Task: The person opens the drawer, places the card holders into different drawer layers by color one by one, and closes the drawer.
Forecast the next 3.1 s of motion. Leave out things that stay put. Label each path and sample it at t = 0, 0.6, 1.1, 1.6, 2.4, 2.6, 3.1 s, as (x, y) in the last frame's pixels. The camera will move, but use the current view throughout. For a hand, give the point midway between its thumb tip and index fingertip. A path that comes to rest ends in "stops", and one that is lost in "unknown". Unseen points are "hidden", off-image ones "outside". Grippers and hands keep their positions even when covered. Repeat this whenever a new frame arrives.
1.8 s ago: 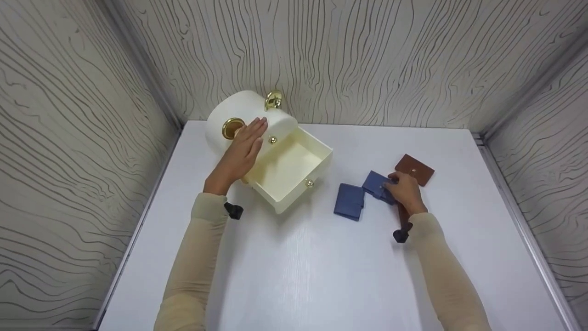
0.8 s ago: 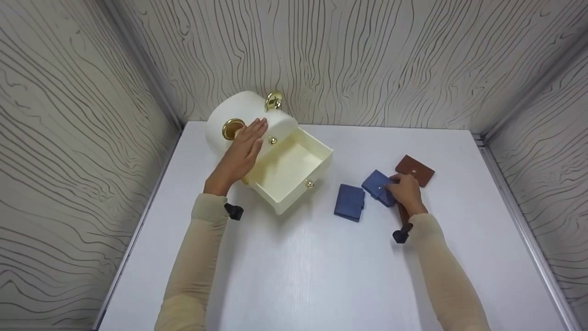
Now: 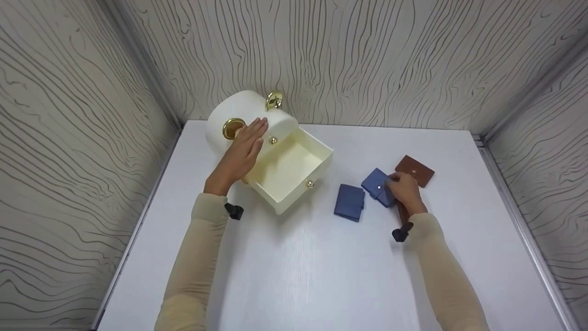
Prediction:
blue card holder: (379, 186) (381, 182) (382, 179) (381, 173) (374, 162) (372, 161) (369, 155)
right hand: (395, 186) (397, 182) (397, 180) (395, 175) (392, 165) (390, 163) (388, 157)

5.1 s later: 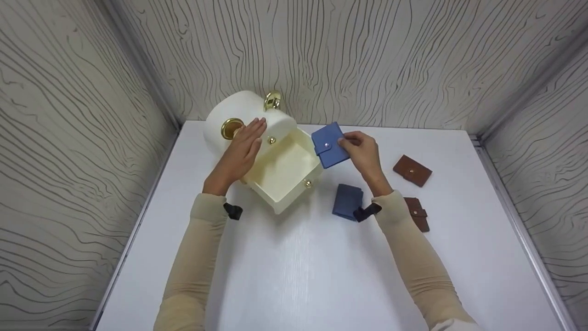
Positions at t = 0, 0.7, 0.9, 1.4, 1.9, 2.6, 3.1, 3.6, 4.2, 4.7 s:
blue card holder: (330, 145) (317, 146) (315, 147) (308, 149) (303, 153) (299, 160) (278, 176) stops
right hand: (348, 146) (333, 149) (330, 149) (323, 151) (317, 154) (315, 155) (317, 156) (322, 155) (327, 154) (333, 154)

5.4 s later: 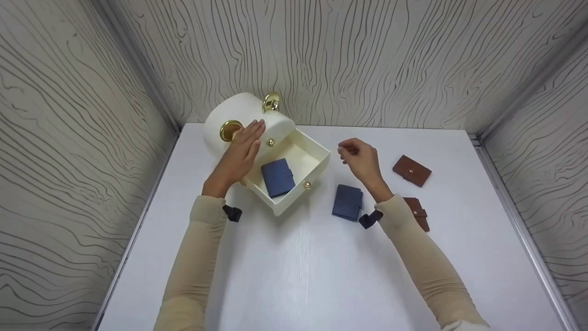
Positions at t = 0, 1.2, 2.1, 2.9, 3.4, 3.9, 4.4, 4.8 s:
right hand: (346, 155) (363, 163) (368, 178) (363, 190) (361, 198) (363, 200) stops

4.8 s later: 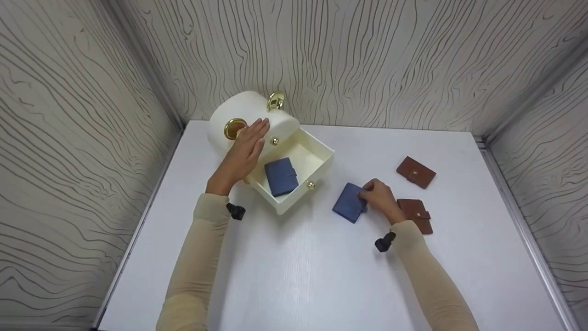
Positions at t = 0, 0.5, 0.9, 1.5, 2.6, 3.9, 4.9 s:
blue card holder: (350, 202) (351, 201) (352, 198) (353, 193) (356, 177) (356, 161) (351, 150)
right hand: (369, 199) (369, 197) (370, 196) (372, 190) (374, 173) (375, 156) (372, 144)

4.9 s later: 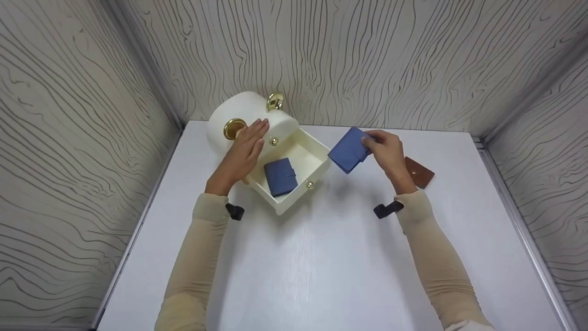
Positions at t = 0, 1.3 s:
blue card holder: (350, 150) (328, 144)
right hand: (371, 144) (350, 140)

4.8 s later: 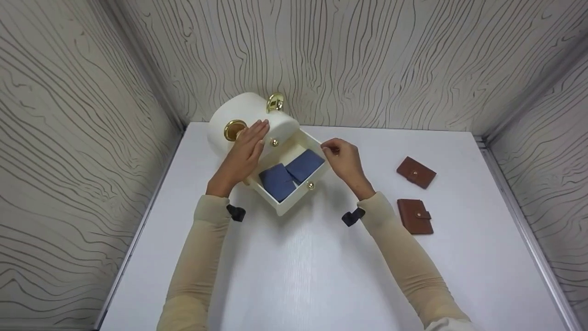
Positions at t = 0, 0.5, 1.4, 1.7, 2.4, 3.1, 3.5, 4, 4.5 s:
right hand: (331, 155) (333, 158) (329, 180) (323, 186) (315, 194) (315, 194) (315, 194) (315, 191) (306, 188)

